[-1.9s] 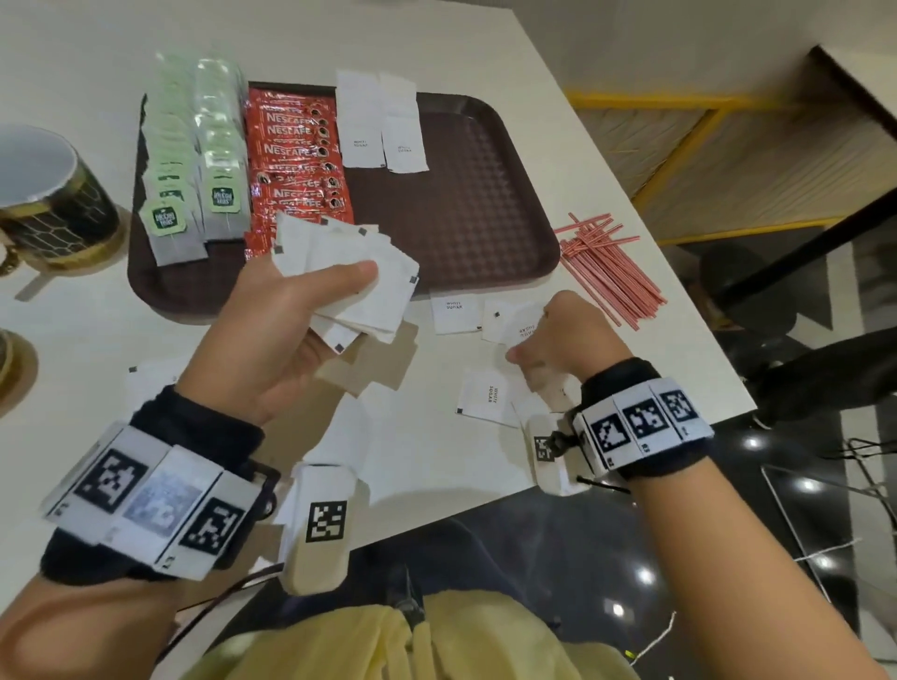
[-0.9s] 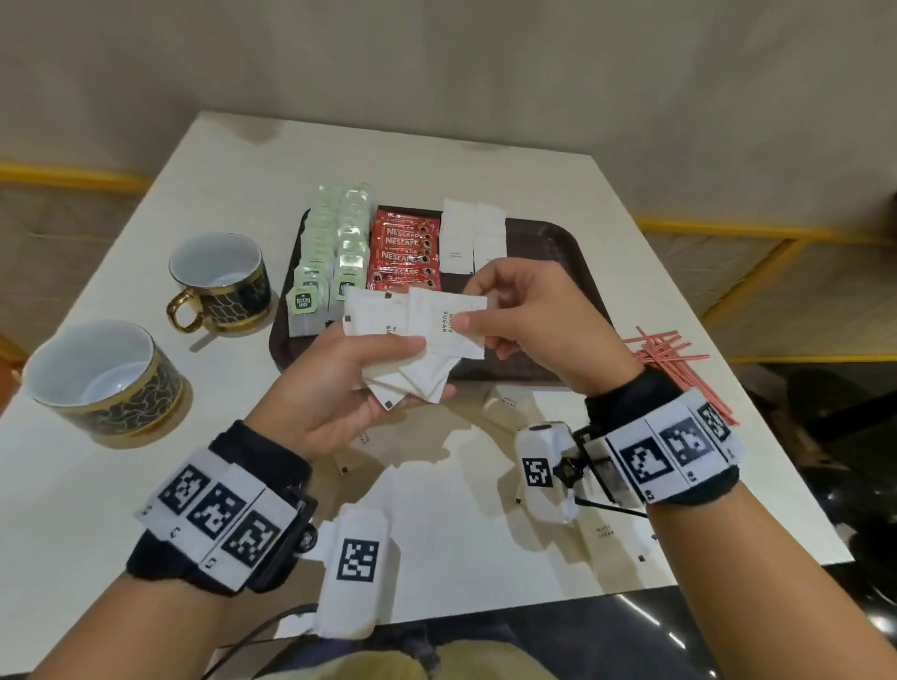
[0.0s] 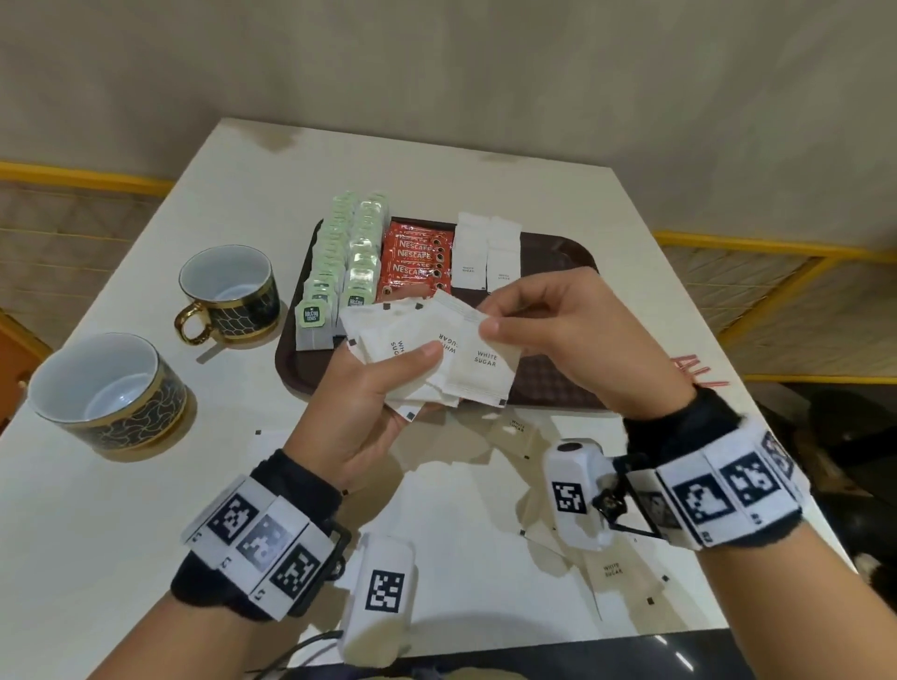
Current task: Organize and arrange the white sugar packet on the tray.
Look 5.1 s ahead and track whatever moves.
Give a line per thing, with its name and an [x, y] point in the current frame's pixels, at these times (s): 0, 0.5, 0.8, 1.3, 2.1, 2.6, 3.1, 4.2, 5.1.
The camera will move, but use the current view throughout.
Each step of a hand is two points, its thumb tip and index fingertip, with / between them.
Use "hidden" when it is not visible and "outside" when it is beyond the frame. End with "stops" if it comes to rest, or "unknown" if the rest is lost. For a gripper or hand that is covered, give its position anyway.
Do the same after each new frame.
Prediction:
bunch of white sugar packets: [399, 351] [437, 365] [402, 314] [371, 347] [348, 350] [337, 358] [350, 352] [442, 326] [394, 298]
white sugar packet: [479, 362] [500, 364] [490, 341] [538, 298] [504, 272] [504, 272] [504, 272] hidden hidden
white sugar packet: hidden hidden hidden [505, 279] [470, 273] [472, 291] [468, 290] hidden [473, 276]
white sugar packet: hidden hidden hidden hidden hidden hidden hidden [473, 291] [531, 287]
left hand: [439, 352]/[435, 297] [469, 368]/[476, 326] [426, 310]/[418, 273] [397, 335]/[388, 304] [372, 341]/[371, 312] [359, 348]/[359, 319] [374, 340]/[371, 313] [467, 320]/[473, 291] [402, 273]/[401, 261]
right hand: [484, 326]/[485, 331] [472, 327]/[475, 327] [507, 317]/[503, 325] [529, 275]/[531, 280] [477, 256]/[478, 255] [476, 280]/[473, 271] [472, 278]/[472, 268] [487, 266]/[491, 268] [537, 272]/[540, 274]

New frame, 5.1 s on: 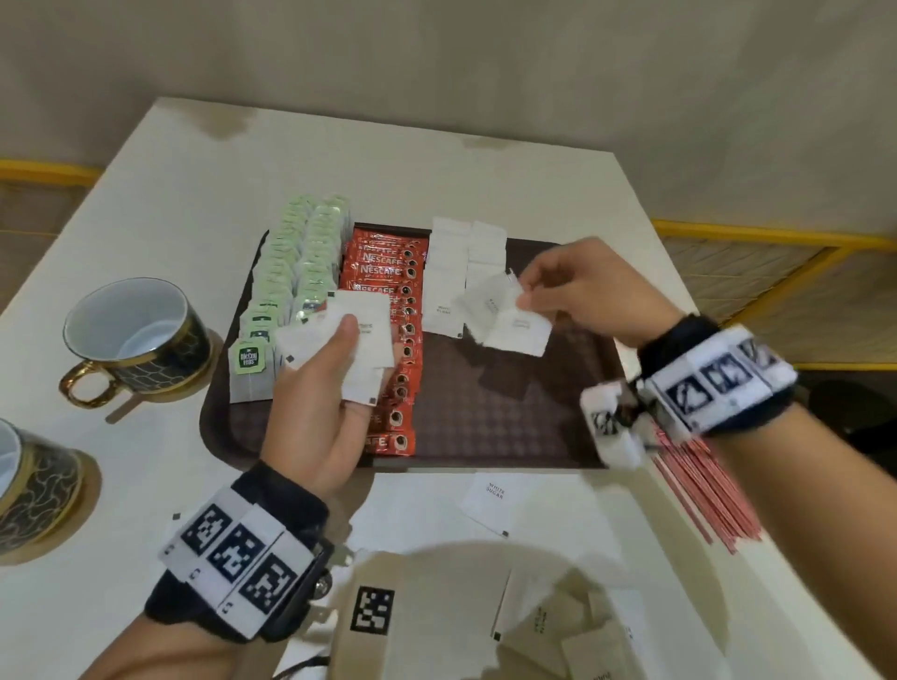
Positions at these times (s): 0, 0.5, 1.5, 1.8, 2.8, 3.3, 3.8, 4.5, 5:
bunch of white sugar packets: [341, 346] [313, 368] [378, 362] [405, 350] [418, 343] [440, 399] [394, 382] [391, 378] [392, 358]
white sugar packet: [513, 325] [507, 305] [494, 310] [489, 312] hidden hidden hidden hidden hidden
white sugar packet: hidden hidden [450, 349] [449, 347] [445, 340] [496, 322] [491, 303] stops
left hand: [348, 318]/[352, 296] [325, 342]/[328, 316] [394, 326]/[411, 314] [430, 348]/[426, 313] [449, 350]/[447, 309] [460, 420]/[461, 387] [412, 399]/[415, 374] [415, 391]/[408, 363] [420, 364]/[418, 333]
right hand: [521, 304]/[525, 307] [493, 287]/[488, 282] [437, 315]/[435, 313] [466, 257]/[463, 261] [466, 352]/[459, 339] [513, 297]/[510, 297] [507, 292]/[503, 288] [482, 320]/[482, 295] [477, 278]/[481, 272]

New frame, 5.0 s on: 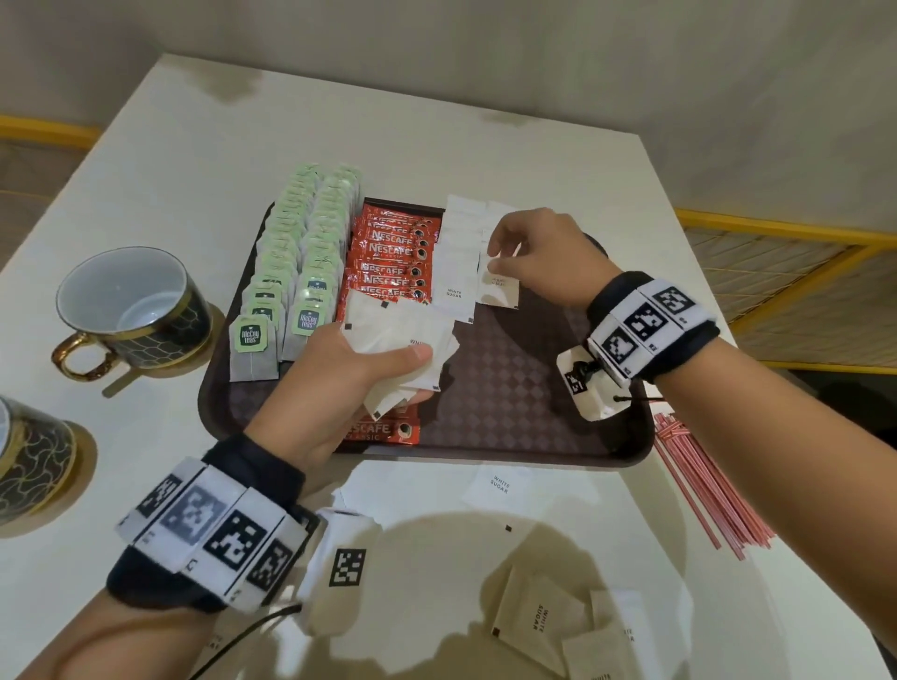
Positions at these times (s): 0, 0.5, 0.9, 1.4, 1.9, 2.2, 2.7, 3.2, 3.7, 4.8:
bunch of white sugar packets: [399, 344] [404, 344] [391, 332] [374, 333] [389, 325] [391, 321] [381, 320] [381, 326] [319, 331] [300, 331]
white sugar packet: hidden [459, 344] [509, 287] [499, 295] [499, 308] [499, 308] hidden hidden hidden hidden
white sugar packet: hidden hidden hidden hidden hidden [436, 299] [461, 311] [446, 337] [479, 308] [504, 313]
left hand: [428, 352]/[427, 318] [441, 344]/[449, 305] [407, 323]/[410, 297] [391, 323]/[394, 303] [408, 315]/[411, 295] [412, 316]/[421, 283] [412, 307]/[415, 284] [416, 321]/[412, 285] [337, 306]/[336, 290] [318, 300]/[317, 282]
right hand: [491, 262]/[495, 256] [461, 319]/[464, 304] [521, 266]/[526, 264] [491, 297]/[499, 274] [456, 274]/[473, 268] [446, 290]/[452, 274] [480, 310]/[483, 302] [445, 336]/[450, 323] [483, 309]/[491, 297] [509, 312]/[510, 295]

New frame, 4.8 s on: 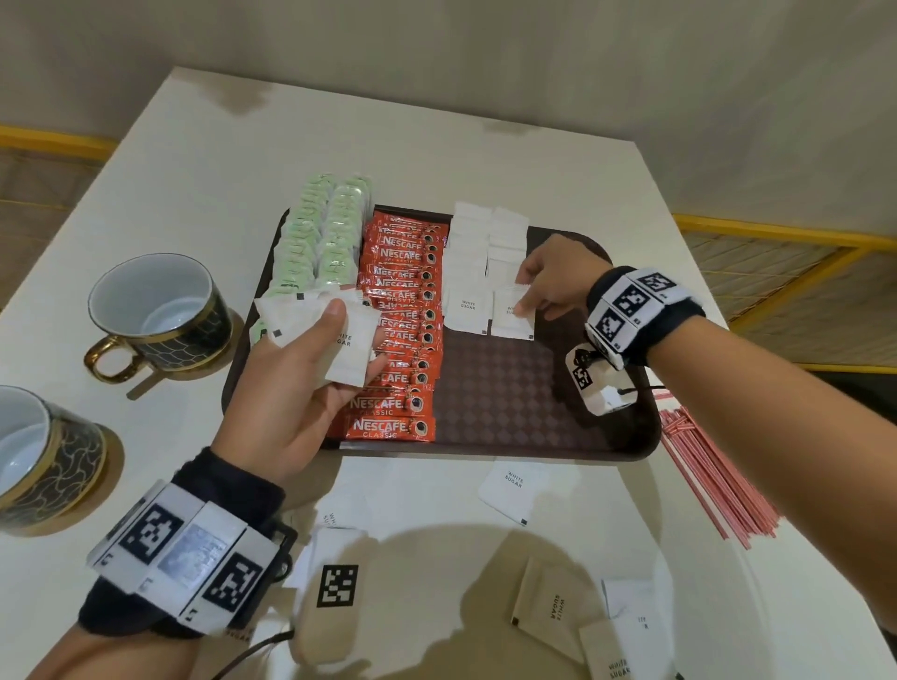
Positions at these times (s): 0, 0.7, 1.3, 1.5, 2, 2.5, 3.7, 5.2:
bunch of white sugar packets: [322, 332] [339, 335] [389, 319] [395, 326] [385, 327] [398, 333] [317, 329] [363, 337]
white sugar packet: hidden hidden [426, 329] [473, 304] [451, 376] [491, 334] [482, 328] [469, 324]
left hand: [341, 302]/[337, 286] [359, 306]/[354, 290] [400, 297]/[414, 284] [400, 309]/[418, 293] [424, 326]/[425, 297] [426, 332]/[414, 296] [349, 322]/[322, 297] [389, 330]/[372, 305]
right hand: [517, 313]/[518, 297] [463, 322]/[468, 284] [422, 326]/[436, 297] [491, 302]/[500, 291] [467, 347]/[475, 348] [516, 306]/[522, 318] [486, 310]/[495, 309] [460, 317]/[473, 276]

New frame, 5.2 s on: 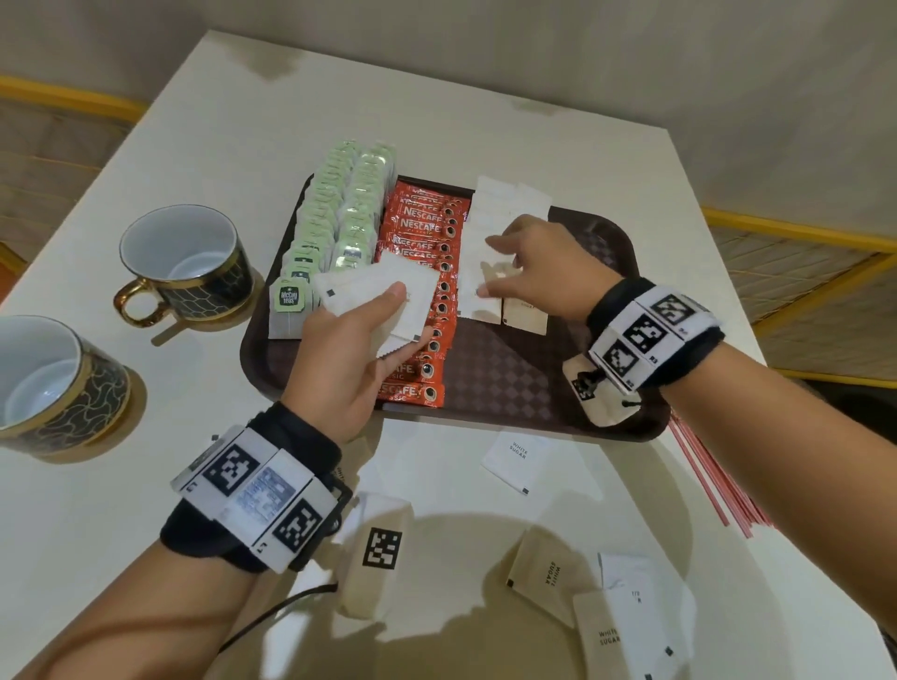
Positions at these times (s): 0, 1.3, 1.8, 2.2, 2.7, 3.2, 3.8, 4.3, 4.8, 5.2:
bunch of white sugar packets: [378, 297] [401, 308] [436, 310] [334, 279] [300, 302] [320, 303] [334, 317] [344, 318] [417, 317] [461, 363]
white sugar packet: hidden [488, 322] [494, 369] [498, 331] [483, 315] [538, 326] [523, 333] [523, 333] hidden hidden
white sugar packet: hidden hidden hidden hidden hidden hidden hidden hidden [437, 332] [475, 388]
left hand: [404, 292]/[388, 267] [442, 303]/[435, 275] [472, 336]/[469, 313] [378, 274]/[359, 249] [344, 286]/[318, 265] [363, 293]/[341, 264] [375, 311]/[359, 276] [378, 300]/[362, 275] [421, 307]/[435, 290] [467, 345]/[484, 346]
right hand: [475, 288]/[490, 250] [511, 306]/[513, 313] [501, 350]/[507, 344] [509, 319]/[518, 320] [489, 300]/[497, 299] [549, 313]/[557, 311] [481, 322]/[503, 289] [474, 325]/[482, 289] [452, 342]/[456, 307] [473, 391]/[484, 343]

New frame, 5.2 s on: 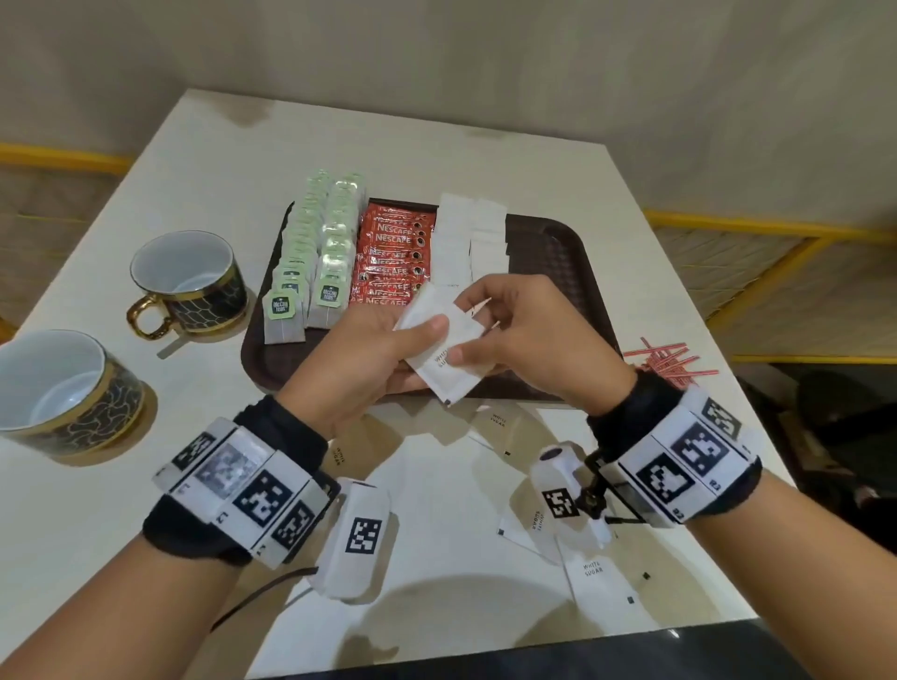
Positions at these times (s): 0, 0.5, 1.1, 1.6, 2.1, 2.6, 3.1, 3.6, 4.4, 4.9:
white sugar packet: hidden [431, 303] [452, 326] [451, 319] [456, 324] [451, 316] stops
white sugar packet: [451, 358] [514, 310] [496, 317] [493, 314] [492, 321] [491, 313] stops
white sugar packet: [341, 454] [341, 454] [341, 454] [341, 454] [341, 454] [341, 454] [348, 451] [227, 408] [180, 454] [113, 445]
left hand: [440, 319]/[456, 321] [439, 286]/[434, 292] [457, 309]/[459, 295] [447, 306]/[449, 294] [452, 334]/[452, 300] [453, 317]/[452, 282] [330, 451]/[344, 437] [253, 399]/[240, 399] [200, 459]/[226, 426] [124, 433]/[149, 390]
right hand: [450, 358]/[455, 319] [535, 316]/[536, 307] [514, 318]/[518, 303] [504, 295]/[510, 284] [486, 328]/[487, 303] [498, 323]/[509, 312] [497, 473]/[492, 489] [452, 478]/[462, 455] [231, 455]/[248, 416] [263, 476]/[270, 445]

